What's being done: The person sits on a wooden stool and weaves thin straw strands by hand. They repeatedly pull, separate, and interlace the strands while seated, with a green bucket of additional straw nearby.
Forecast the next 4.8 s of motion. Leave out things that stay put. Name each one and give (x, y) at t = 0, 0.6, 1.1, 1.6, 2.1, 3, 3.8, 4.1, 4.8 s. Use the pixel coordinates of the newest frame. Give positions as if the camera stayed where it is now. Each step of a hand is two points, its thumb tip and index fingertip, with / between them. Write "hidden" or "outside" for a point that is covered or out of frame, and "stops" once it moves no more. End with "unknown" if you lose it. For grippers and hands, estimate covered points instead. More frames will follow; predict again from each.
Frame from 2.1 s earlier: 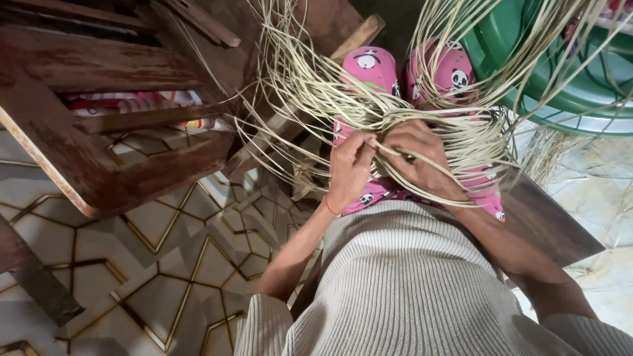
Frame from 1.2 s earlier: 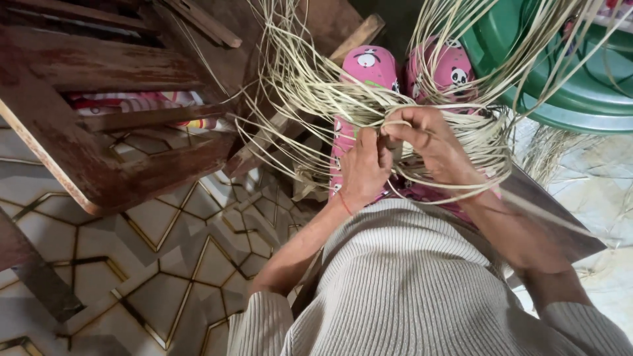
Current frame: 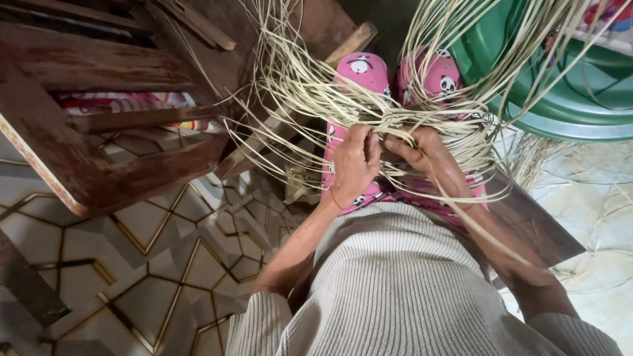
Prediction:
straw weaving with long loose strands: (393, 127) (391, 132) (388, 124) (382, 132) (378, 125) (385, 135) (378, 143) (374, 138) (377, 135)
left hand: (377, 138)/(373, 133) (375, 144)/(373, 143) (375, 137)/(376, 133) (367, 126)/(366, 129) (365, 132)/(365, 130) (399, 170)/(394, 181) (353, 159)/(354, 157) (357, 159)/(355, 156) (365, 153)/(364, 150)
right hand: (383, 141)/(384, 142) (404, 148)/(406, 137) (417, 142)/(406, 132) (612, 142)/(625, 138) (370, 133)/(363, 123) (416, 193)/(410, 192) (398, 149)/(396, 136) (365, 152)/(357, 146) (373, 162)/(369, 157)

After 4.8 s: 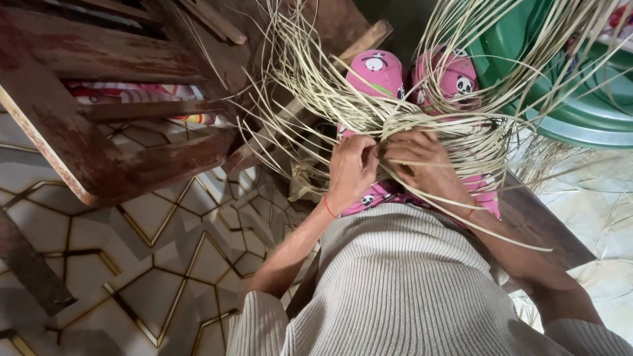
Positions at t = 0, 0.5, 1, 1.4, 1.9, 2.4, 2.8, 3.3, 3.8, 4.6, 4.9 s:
left hand: (376, 152)/(375, 150) (378, 154)/(380, 151) (373, 155)/(375, 154) (381, 155)/(374, 153) (370, 147)/(371, 142) (373, 150)/(375, 143) (373, 156)/(379, 144) (383, 156)/(385, 150) (375, 154)/(377, 138) (378, 142)/(377, 144) (389, 145)/(381, 144)
right hand: (385, 162)/(381, 156) (392, 165)/(393, 153) (383, 157)/(386, 169) (378, 134)/(380, 140) (377, 139)/(375, 134) (403, 137)/(401, 132) (390, 156)/(395, 171) (398, 120)/(387, 139) (384, 138)/(384, 129) (395, 143)/(395, 149) (408, 128)/(394, 125)

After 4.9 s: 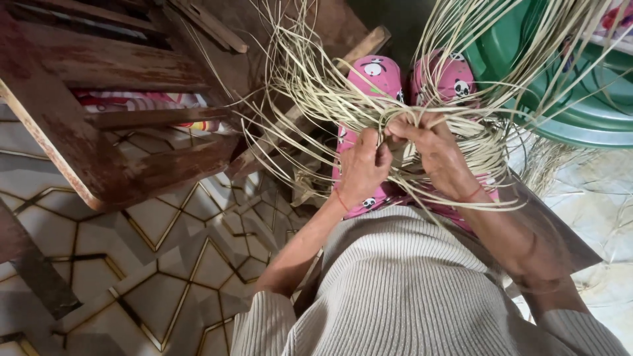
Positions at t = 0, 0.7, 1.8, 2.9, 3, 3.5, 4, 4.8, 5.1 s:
straw weaving with long loose strands: (398, 138) (387, 132) (390, 136) (387, 129) (388, 129) (395, 141) (396, 135) (393, 149) (391, 150)
left hand: (388, 148)/(380, 146) (374, 140)/(374, 146) (377, 137)/(373, 139) (377, 137)/(373, 143) (376, 135)/(372, 143) (374, 130)/(375, 144) (378, 146)/(369, 138) (369, 157)/(368, 160) (367, 160)/(367, 160)
right hand: (404, 129)/(392, 127) (394, 132)/(392, 125) (436, 137)/(402, 136) (390, 136)/(384, 128) (389, 140)/(387, 133) (549, 197)/(530, 207) (408, 171)/(396, 155) (397, 204)/(388, 199) (396, 176)/(391, 168)

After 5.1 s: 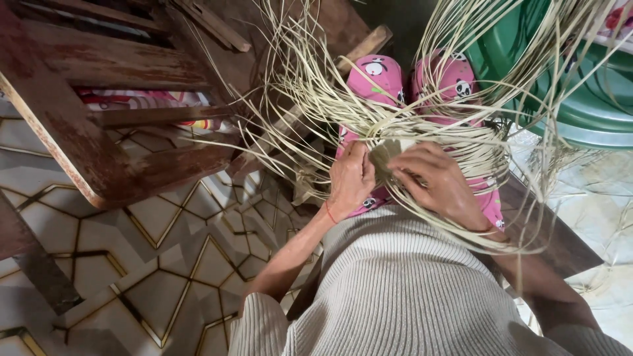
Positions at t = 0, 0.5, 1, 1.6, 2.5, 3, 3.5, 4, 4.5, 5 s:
straw weaving with long loose strands: (391, 150) (381, 139) (386, 138) (392, 140) (393, 142) (388, 137) (388, 138) (391, 140) (393, 138) (395, 136)
left hand: (367, 160)/(367, 160) (365, 160)/(370, 155) (375, 159)/(378, 155) (386, 160)/(386, 157) (384, 164)/(385, 158) (376, 160)/(379, 151) (381, 150)/(381, 149) (379, 151)/(380, 151) (380, 161)/(378, 146) (375, 153)/(381, 141)
right hand: (396, 177)/(391, 168) (381, 161)/(377, 155) (391, 167)/(388, 159) (397, 165)/(398, 160) (402, 155)/(387, 151) (396, 147)/(393, 140) (389, 161)/(399, 147) (396, 159)/(390, 150) (384, 151)/(378, 141) (412, 150)/(404, 145)

